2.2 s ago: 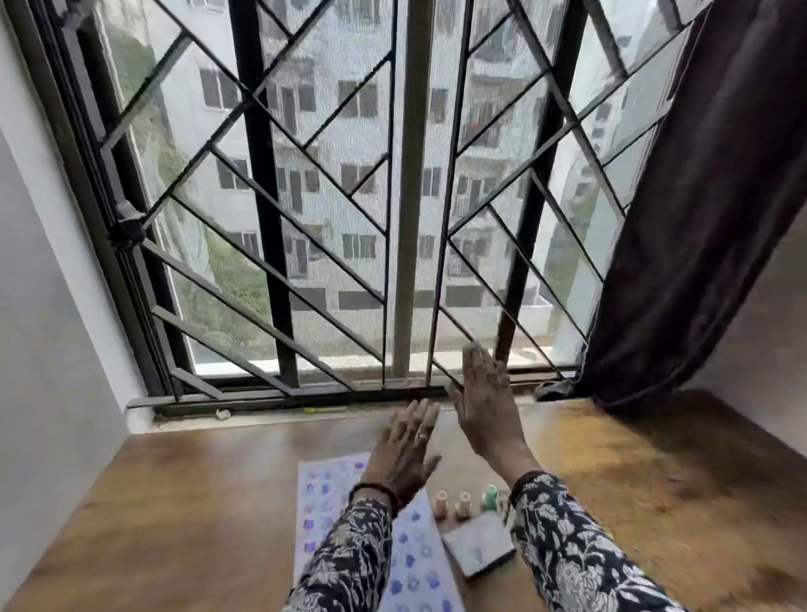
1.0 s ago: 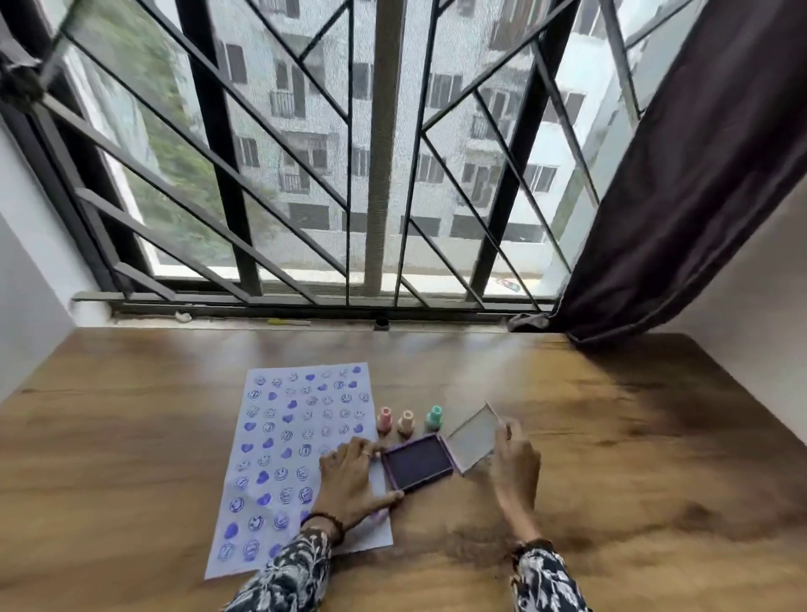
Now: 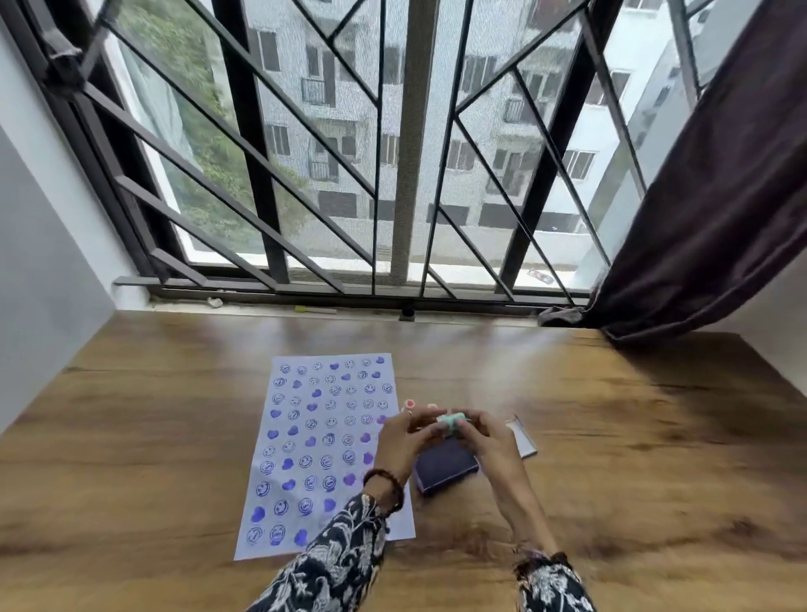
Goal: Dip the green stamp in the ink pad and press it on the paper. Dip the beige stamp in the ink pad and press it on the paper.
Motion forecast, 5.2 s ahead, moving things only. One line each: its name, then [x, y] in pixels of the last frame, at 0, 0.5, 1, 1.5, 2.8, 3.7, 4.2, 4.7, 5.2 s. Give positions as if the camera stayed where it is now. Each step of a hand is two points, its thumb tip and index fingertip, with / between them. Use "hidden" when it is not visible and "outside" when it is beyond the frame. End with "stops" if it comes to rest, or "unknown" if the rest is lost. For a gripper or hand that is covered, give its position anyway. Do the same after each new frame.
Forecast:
green stamp: [451, 423] [468, 450] [459, 453] [428, 455] [352, 530] [408, 479] [462, 406] stops
beige stamp: [431, 408] [431, 408] [431, 408] [431, 408] [431, 408] [431, 408] [431, 408] [432, 417] [447, 436]
left hand: [443, 429]/[441, 417] [415, 441]/[414, 422] [420, 455]/[416, 422] [342, 442]/[346, 420] [326, 481]/[336, 450] [389, 482]/[391, 434] [404, 457]/[400, 432] [394, 437]/[398, 429] [442, 438]/[441, 431]
right hand: [456, 420]/[449, 413] [463, 450]/[467, 448] [460, 447]/[461, 443] [419, 452]/[431, 451] [341, 534]/[348, 528] [404, 488]/[409, 471] [463, 404]/[457, 396] [435, 408]/[430, 403] [457, 428]/[447, 433]

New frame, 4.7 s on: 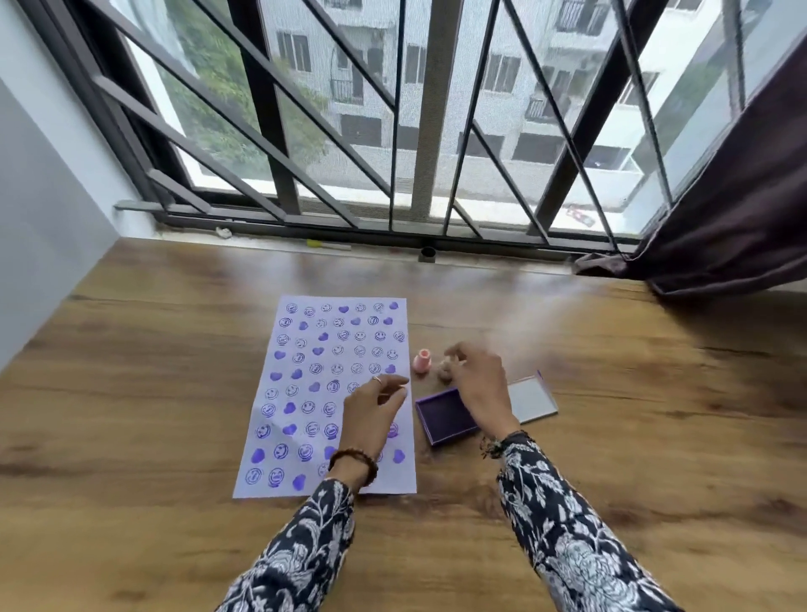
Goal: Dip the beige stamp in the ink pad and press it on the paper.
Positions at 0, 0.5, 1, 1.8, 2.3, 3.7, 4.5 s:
beige stamp: [446, 368] [462, 391] [478, 406] [473, 406] [372, 482] [414, 417] [452, 364]
left hand: [404, 389]/[409, 380] [456, 394]/[456, 386] [431, 392]/[428, 386] [387, 386]/[387, 382] [343, 406]/[349, 400] [396, 419]/[408, 411] [374, 403]/[374, 387]
right hand: [450, 361]/[445, 355] [473, 385]/[462, 389] [474, 400]/[477, 404] [469, 408]/[476, 404] [366, 476]/[367, 472] [397, 422]/[406, 418] [457, 356]/[449, 346]

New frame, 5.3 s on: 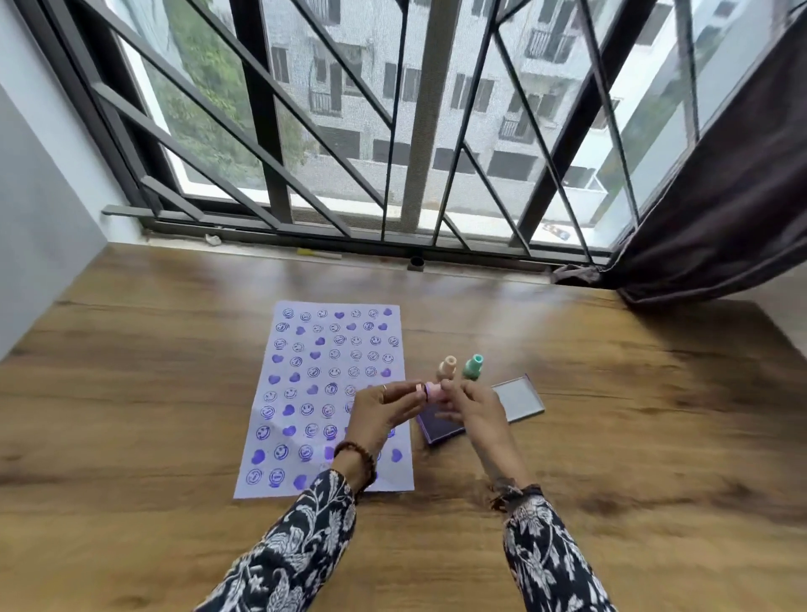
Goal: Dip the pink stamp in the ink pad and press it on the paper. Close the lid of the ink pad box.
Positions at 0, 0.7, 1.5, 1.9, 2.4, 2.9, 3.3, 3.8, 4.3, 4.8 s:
pink stamp: [432, 392] [438, 418] [404, 475] [392, 473] [413, 452] [410, 397] [414, 384] [412, 369] stops
left hand: [422, 395]/[426, 387] [410, 397]/[415, 397] [368, 414]/[377, 405] [370, 417]/[376, 409] [366, 409]/[377, 404] [393, 398]/[398, 390] [410, 387]/[414, 384] [420, 386]/[412, 374] [416, 371]/[393, 354] [435, 439]/[407, 390]
right hand: [443, 383]/[434, 391] [436, 403]/[441, 411] [397, 468]/[394, 465] [390, 458]/[394, 456] [400, 457]/[406, 452] [404, 399]/[411, 391] [418, 388]/[418, 377] [426, 371]/[422, 355] [530, 404]/[532, 404] [548, 389]/[546, 391]

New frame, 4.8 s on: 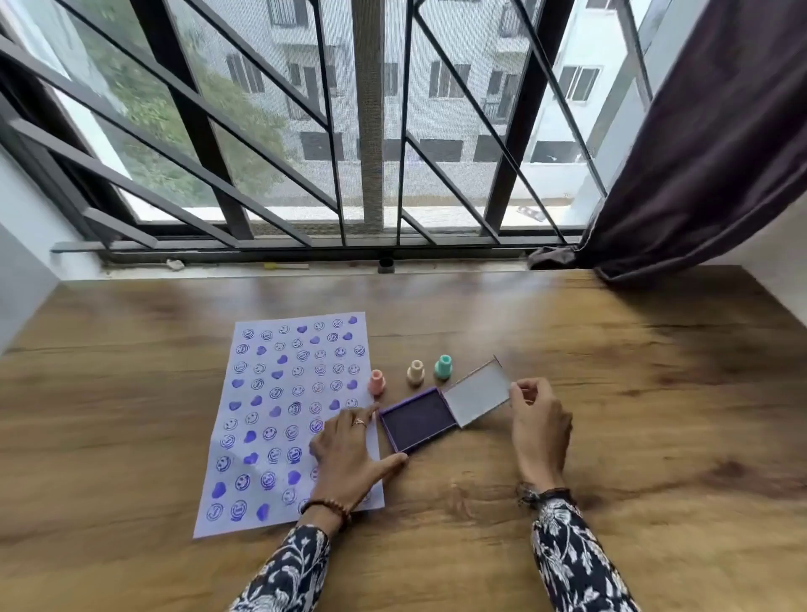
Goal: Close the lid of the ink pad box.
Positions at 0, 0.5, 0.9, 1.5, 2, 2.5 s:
white ink pad lid: [478, 392] [429, 422] [422, 423] [416, 420] stops
left hand: [406, 449]/[375, 400] [402, 450]/[379, 401] [398, 455]/[380, 404] [395, 448]/[376, 400] [397, 450]/[377, 401] [383, 436]/[369, 394]
right hand: [518, 384]/[517, 387] [396, 470]/[396, 450] [399, 441]/[425, 413] [390, 444]/[415, 412] [387, 434]/[416, 403] [389, 434]/[407, 417]

